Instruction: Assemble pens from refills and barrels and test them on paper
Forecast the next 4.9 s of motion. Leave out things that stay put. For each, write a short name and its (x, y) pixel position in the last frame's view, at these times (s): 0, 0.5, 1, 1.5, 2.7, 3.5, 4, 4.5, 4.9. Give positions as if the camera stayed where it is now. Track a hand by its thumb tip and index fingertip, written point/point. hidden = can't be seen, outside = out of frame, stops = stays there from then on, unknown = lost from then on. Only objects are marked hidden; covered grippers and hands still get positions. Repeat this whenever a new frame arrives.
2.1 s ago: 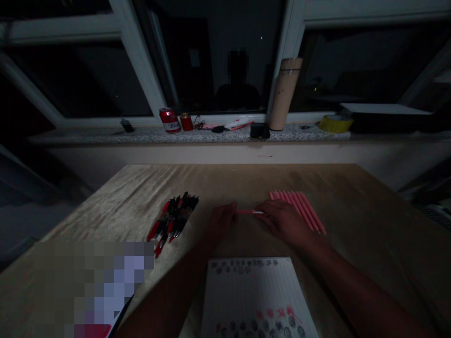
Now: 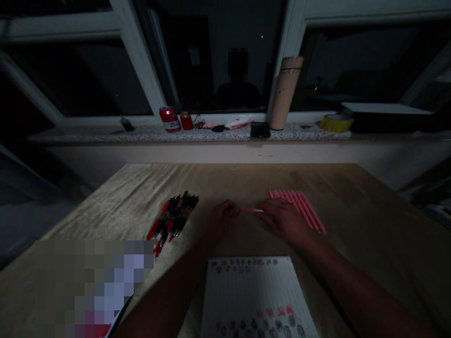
pink pen tip section: (244, 209) (238, 208) (234, 205) (225, 202) hidden hidden hidden hidden hidden
pink pen barrel: (268, 212) (265, 212) hidden hidden (277, 216) (255, 219) (248, 217) stops
white pen refill: (258, 210) (253, 210) (253, 205) (252, 204) (243, 207) stops
left hand: (239, 207)/(236, 216) (230, 200)/(229, 217) (227, 199)/(225, 214) (220, 199)/(217, 209) (230, 212)/(228, 212) (233, 206)/(231, 207) (243, 222)/(242, 217) (238, 219)/(237, 217) (232, 220)/(234, 218)
right hand: (258, 214)/(254, 211) (258, 215)/(250, 209) (267, 211)/(259, 207) (268, 211)/(262, 206) (278, 206)/(270, 197) (258, 219)/(254, 217) (251, 220)/(244, 215) (256, 216)/(247, 211) (258, 218)/(250, 211)

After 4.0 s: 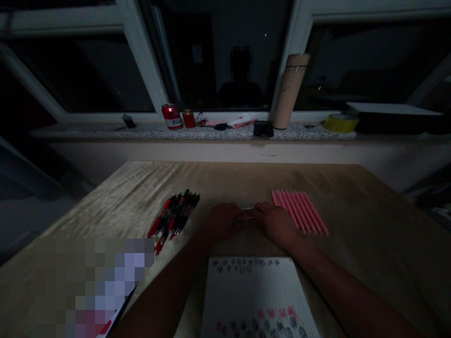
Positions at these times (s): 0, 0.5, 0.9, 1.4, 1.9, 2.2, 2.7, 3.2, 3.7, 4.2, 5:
left hand: (245, 222)/(244, 217) (240, 218)/(239, 216) (234, 220)/(236, 217) (231, 218)/(238, 209) (221, 202)/(223, 200) (220, 197)/(220, 196) (219, 197)/(219, 195) (228, 204)/(227, 203) (234, 220)/(238, 210) (236, 218)/(238, 214) (235, 211)/(237, 209)
right hand: (253, 220)/(246, 214) (257, 216)/(249, 210) (260, 218)/(252, 210) (257, 219)/(250, 214) (261, 209)/(253, 204) (277, 191)/(268, 189) (276, 193)/(269, 193) (265, 200)/(261, 196) (250, 223)/(244, 223) (247, 223)/(246, 223) (254, 217)/(249, 215)

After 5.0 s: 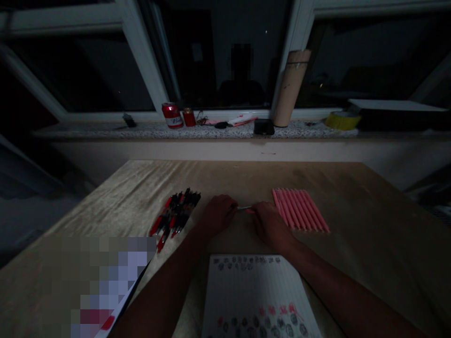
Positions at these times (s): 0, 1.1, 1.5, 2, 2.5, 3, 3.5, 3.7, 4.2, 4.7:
left hand: (236, 210)/(237, 208) (238, 219)/(240, 213) (240, 218)/(241, 213) (241, 218)/(240, 215) (239, 216)/(239, 213) (241, 219)/(239, 216) (225, 217)/(228, 214) (222, 217)/(223, 218) (229, 221)/(234, 218) (231, 221)/(234, 220)
right hand: (255, 215)/(250, 213) (254, 221)/(248, 217) (254, 220)/(246, 215) (252, 218)/(249, 216) (252, 218)/(250, 215) (251, 221)/(247, 219) stops

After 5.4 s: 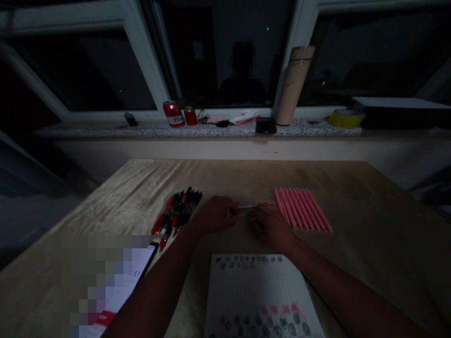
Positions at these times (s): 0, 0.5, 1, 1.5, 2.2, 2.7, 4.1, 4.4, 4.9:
pink pen barrel: hidden hidden hidden hidden (248, 215) (250, 217) (256, 210) (259, 211) (259, 213)
left hand: (235, 218)/(238, 216) (235, 217)/(238, 217) (236, 219)/(240, 219) (241, 219)/(244, 217) (244, 217)/(243, 215) (249, 221)/(247, 218) (235, 202)/(235, 203) (228, 201)/(227, 203) (229, 205)/(229, 206)
right hand: (252, 220)/(250, 220) (252, 219)/(249, 219) (252, 219)/(251, 220) (253, 220)/(249, 220) (252, 219)/(246, 215) (251, 223)/(243, 215) (255, 212)/(252, 212) stops

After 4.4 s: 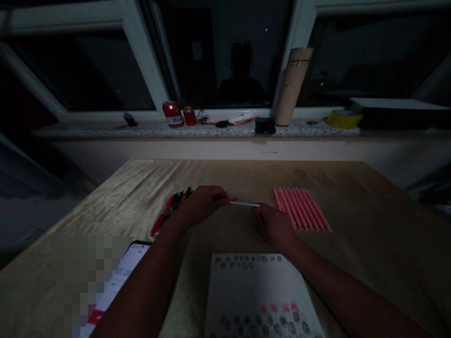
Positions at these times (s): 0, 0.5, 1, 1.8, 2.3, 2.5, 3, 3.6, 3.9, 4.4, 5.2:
white pen refill: (245, 204) (244, 208) (248, 214) (248, 206) stops
left hand: (227, 201)/(227, 203) (229, 205)/(229, 206) (242, 212)/(243, 213) (238, 210)/(240, 210) (235, 203)/(237, 203) (235, 203)/(237, 202) (235, 203)/(237, 203) (235, 204)/(237, 203) (239, 208)/(241, 206) (238, 207)/(241, 203) (228, 203)/(227, 205)
right hand: (256, 210)/(254, 210) (255, 212)/(253, 210) (249, 219)/(246, 214) (253, 214)/(251, 212) stops

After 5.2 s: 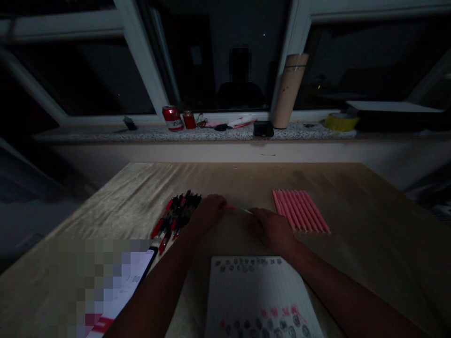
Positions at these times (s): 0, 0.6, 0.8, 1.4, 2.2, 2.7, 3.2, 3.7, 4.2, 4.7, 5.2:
pink pen tip section: (230, 207) (232, 205) (233, 206) (240, 212) (242, 210) (239, 206) stops
left hand: (228, 206)/(226, 207) (223, 206)/(226, 205) (224, 207)/(226, 206) (234, 212)/(237, 213) (240, 210)/(241, 211) (241, 207)/(243, 203) (240, 208)/(239, 200) (241, 207)/(239, 202) (239, 208)/(237, 198) (241, 207)/(240, 202) (241, 206)/(241, 206)

